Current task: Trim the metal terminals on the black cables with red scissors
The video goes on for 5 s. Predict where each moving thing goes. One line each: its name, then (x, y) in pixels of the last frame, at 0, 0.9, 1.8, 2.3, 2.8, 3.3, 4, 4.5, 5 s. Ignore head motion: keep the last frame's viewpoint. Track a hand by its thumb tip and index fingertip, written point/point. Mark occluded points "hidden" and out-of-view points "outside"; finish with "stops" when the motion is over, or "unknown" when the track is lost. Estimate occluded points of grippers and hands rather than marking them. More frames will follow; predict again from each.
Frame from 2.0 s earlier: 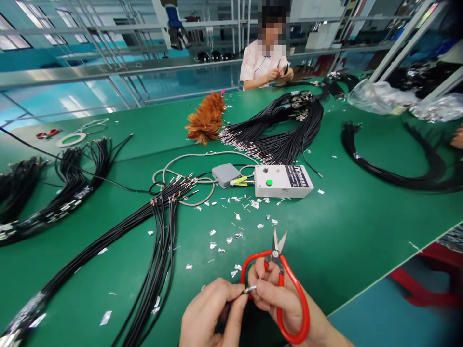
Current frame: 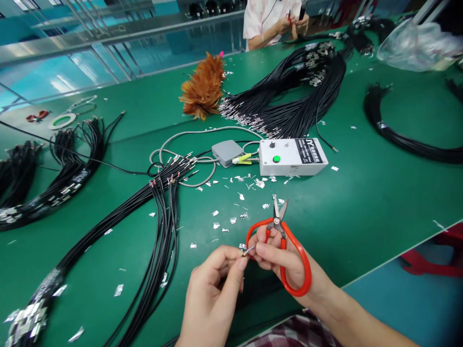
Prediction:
red-handled scissors: (279, 243) (279, 238) (277, 235) (273, 239) (271, 241) (280, 245) (279, 253) (279, 245) (289, 279)
black cable with foil tip: (242, 255) (242, 252) (249, 259) (246, 256) (243, 254) (242, 253) (264, 273) (263, 270) (239, 251)
left hand: (247, 258)/(250, 267) (245, 253)/(250, 267) (251, 255)/(257, 275) (251, 255)/(249, 268) (245, 250)/(253, 268) (245, 250)/(252, 268) (270, 265)/(270, 291) (265, 266)/(270, 283) (242, 254)/(245, 259)
right hand: (255, 245)/(259, 249) (253, 244)/(263, 239) (252, 247)/(262, 244) (251, 242)/(257, 246) (250, 242)/(255, 245) (252, 246)/(262, 244) (275, 266)/(277, 263) (271, 267)/(271, 258) (266, 286)/(294, 281)

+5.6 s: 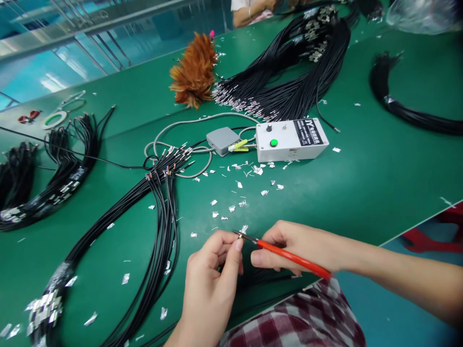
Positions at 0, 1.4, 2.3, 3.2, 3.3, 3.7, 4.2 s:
red-handled scissors: (281, 253) (272, 256) (286, 234) (285, 235) (282, 240) (281, 209) (280, 222)
black cable with foil tip: (238, 238) (238, 241) (256, 252) (263, 274) (258, 266) (241, 237) (242, 236)
left hand: (244, 242)/(246, 253) (242, 238)/(245, 252) (262, 248)/(263, 270) (265, 272)/(271, 290) (248, 268)/(263, 266) (242, 237)/(246, 242) (247, 238)/(247, 244)
right hand: (254, 265)/(282, 269) (247, 269)/(281, 256) (270, 248)/(271, 241) (280, 277)/(281, 257) (270, 277)/(274, 258) (280, 204)/(281, 205) (251, 235)/(266, 227)

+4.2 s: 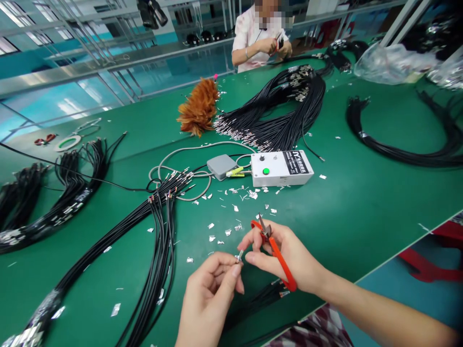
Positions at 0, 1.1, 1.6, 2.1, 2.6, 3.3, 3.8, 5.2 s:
red-handled scissors: (271, 248) (273, 257) (271, 259) (263, 267) (259, 269) (274, 250) (277, 255) (262, 265)
black cable with foil tip: (237, 261) (238, 264) (236, 271) (226, 274) (228, 280) (241, 278) (248, 274) (230, 271)
left hand: (242, 263)/(242, 270) (244, 261)/(242, 248) (236, 251)/(241, 263) (224, 252)/(229, 267) (227, 256)/(230, 269) (239, 259)/(248, 265) (255, 276)/(257, 286) (237, 267)/(236, 284)
right hand: (245, 260)/(259, 252) (242, 268)/(261, 256) (237, 275)/(258, 262) (244, 278)/(263, 265) (239, 276)/(261, 269) (251, 254)/(262, 257) (248, 267)/(261, 260) (259, 256)/(267, 265)

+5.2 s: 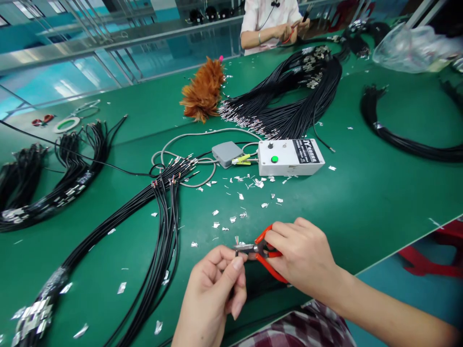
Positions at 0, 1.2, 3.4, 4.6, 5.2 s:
red-handled scissors: (268, 252) (293, 228) (283, 263) (283, 236) (283, 243)
black cable with foil tip: (237, 255) (213, 246) hidden hidden hidden
left hand: (244, 251)/(242, 268) (203, 263)/(204, 278) (250, 261)/(256, 262) (261, 254)/(261, 267) (253, 260)/(254, 271)
right hand: (265, 242)/(272, 251) (264, 231)/(279, 232) (261, 271)/(266, 267) (264, 245)/(269, 241) (267, 251)/(269, 246)

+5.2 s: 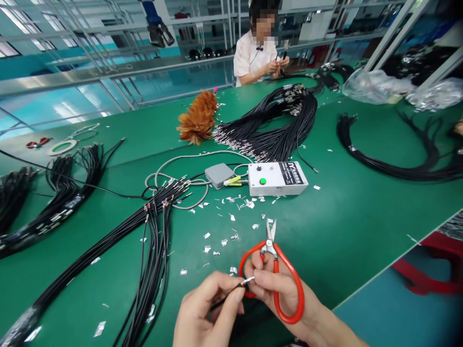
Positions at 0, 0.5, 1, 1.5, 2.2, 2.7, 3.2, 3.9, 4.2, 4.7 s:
red-handled scissors: (271, 268) (273, 280) (276, 273) (270, 272) (270, 272) (278, 274) (275, 269) (278, 272) (275, 267) (273, 267)
right hand: (255, 277)/(259, 273) (249, 286)/(257, 282) (251, 279)/(259, 275) (244, 289)/(252, 276) (252, 280)/(255, 275) (258, 282)/(263, 275) (250, 279)/(259, 271) (249, 279)/(265, 271) (249, 278)/(266, 268) (247, 279)/(260, 268)

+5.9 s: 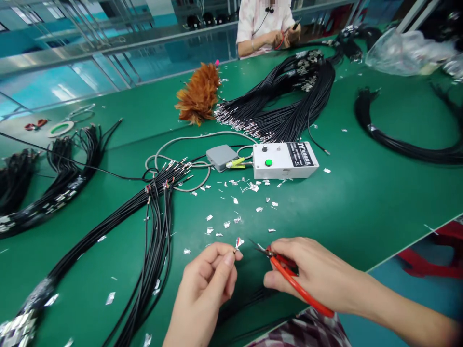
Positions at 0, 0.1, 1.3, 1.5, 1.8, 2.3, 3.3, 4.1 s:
red-handled scissors: (289, 274) (283, 280) (283, 274) (282, 271) (280, 269) (280, 270) (277, 283) (275, 287)
black cable with foil tip: (234, 252) (235, 253) (242, 258) (242, 257) (242, 255) (242, 256) (233, 260) (237, 263)
left hand: (237, 250)/(242, 261) (240, 251)/(244, 262) (247, 260)/(247, 277) (247, 259)/(246, 275) (246, 258)/(246, 275) (246, 260)/(246, 274) (238, 257)/(241, 278) (243, 260)/(245, 281)
right hand: (264, 282)/(293, 274) (259, 293)/(290, 282) (252, 288)/(280, 299) (252, 285)/(280, 300) (254, 290)/(279, 298) (252, 288)/(278, 296) (246, 301)/(279, 286) (243, 303)/(279, 287)

